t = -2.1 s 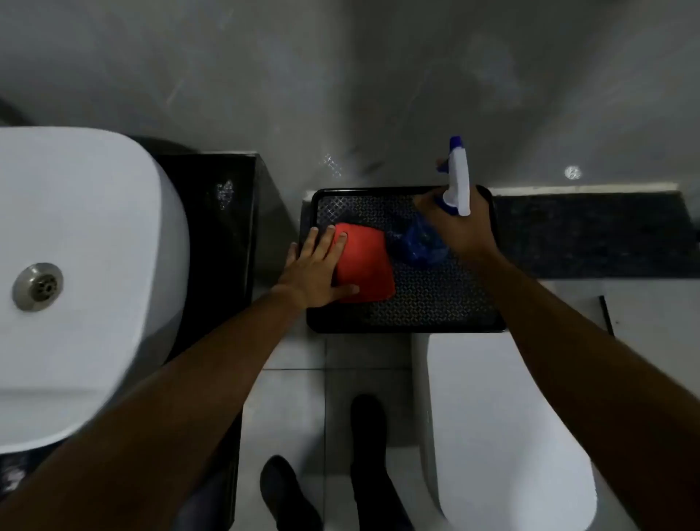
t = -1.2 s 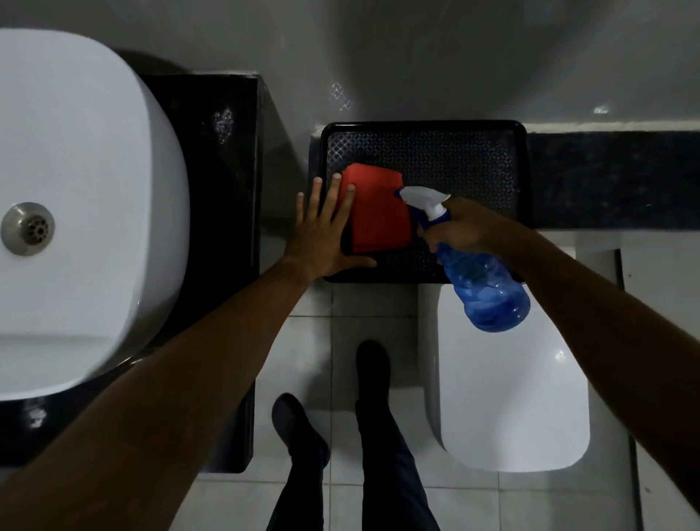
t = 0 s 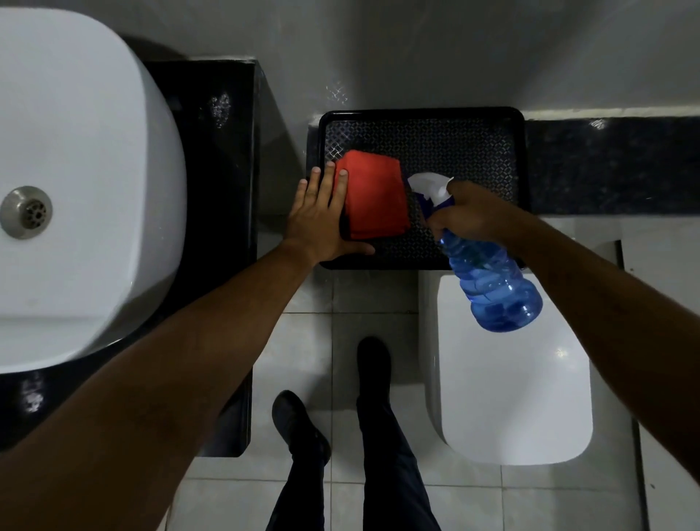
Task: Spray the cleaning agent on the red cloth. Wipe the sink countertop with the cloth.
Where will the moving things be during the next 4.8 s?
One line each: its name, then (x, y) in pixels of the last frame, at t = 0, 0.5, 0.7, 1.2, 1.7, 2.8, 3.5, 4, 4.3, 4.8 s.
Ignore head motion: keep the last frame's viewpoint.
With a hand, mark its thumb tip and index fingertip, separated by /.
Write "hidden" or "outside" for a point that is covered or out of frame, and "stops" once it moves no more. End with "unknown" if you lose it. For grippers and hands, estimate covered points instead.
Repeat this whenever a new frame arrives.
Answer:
red cloth: (374, 194) (374, 194) (374, 194) (374, 194) (374, 194) (368, 193) (289, 57) (197, 60) (208, 72) (227, 91)
blue spray bottle: (477, 263) (467, 281) (472, 262) (480, 280) (474, 192) (475, 129) stops
left hand: (375, 252)/(338, 172) (375, 251)/(338, 170) (376, 252)/(338, 171) (376, 252)/(337, 170) (375, 253)/(340, 169) (375, 252)/(350, 171) (255, 152)/(215, 71) (222, 166)/(102, 68) (225, 171)/(99, 69) (185, 215)/(90, 129)
right hand: (432, 236)/(433, 217) (417, 257)/(421, 246) (427, 233)/(430, 221) (430, 251)/(433, 242) (449, 160)/(442, 126) (382, 196)/(408, 182) (287, 79)/(305, 59) (193, 113)/(163, 76) unknown

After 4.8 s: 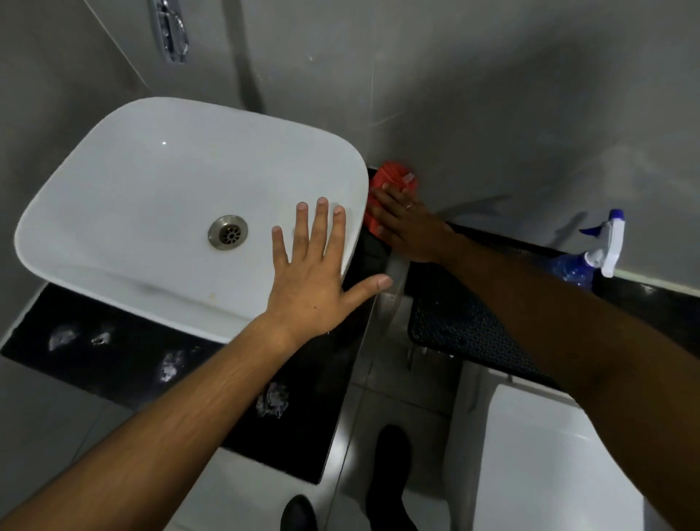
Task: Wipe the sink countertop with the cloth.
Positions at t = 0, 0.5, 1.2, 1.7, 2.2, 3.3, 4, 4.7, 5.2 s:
red cloth: (389, 195) (324, 349) (353, 318) (401, 185) (323, 368) (269, 366) (94, 303) (66, 313) (63, 323)
left hand: (382, 275)/(336, 206) (267, 282)/(255, 233) (282, 299)/(278, 243) (280, 296)/(276, 241) (277, 296)/(276, 242) (284, 391)/(292, 352) (86, 318)/(98, 288) (56, 325)/(69, 290) (47, 340)/(57, 306)
right hand: (378, 228)/(370, 201) (315, 394)/(302, 359) (327, 336)/(356, 305) (372, 204)/(389, 176) (291, 397)/(304, 350) (202, 312)/(209, 279) (94, 304)/(111, 251) stops

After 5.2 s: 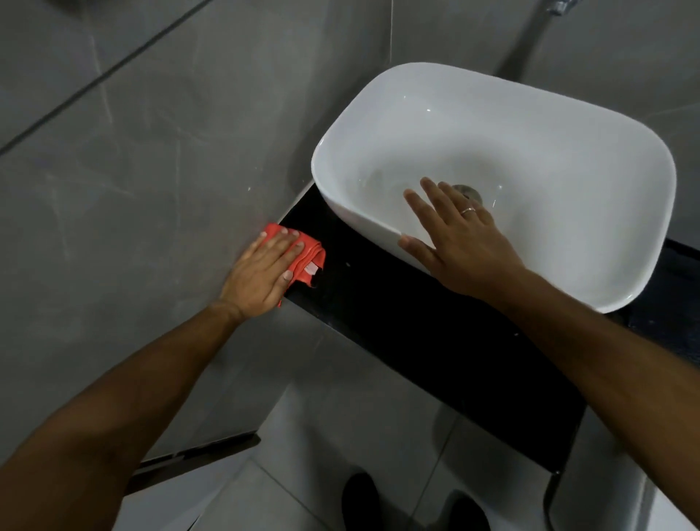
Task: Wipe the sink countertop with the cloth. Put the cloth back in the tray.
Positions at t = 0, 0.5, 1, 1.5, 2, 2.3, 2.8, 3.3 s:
red cloth: (294, 256) (366, 306) (500, 387) (535, 428) (560, 430) (618, 329) outside outside
left hand: (289, 267)/(296, 239) (374, 320)/(379, 294) (524, 416)/(518, 375) (514, 383)/(529, 350) (632, 275)/(608, 218) (638, 276)/(611, 219) outside outside
right hand: (403, 236)/(409, 189) (428, 214)/(429, 179) (590, 261)/(598, 219) (549, 437)/(559, 399) (521, 447)/(554, 410) (591, 340)/(638, 312) outside outside

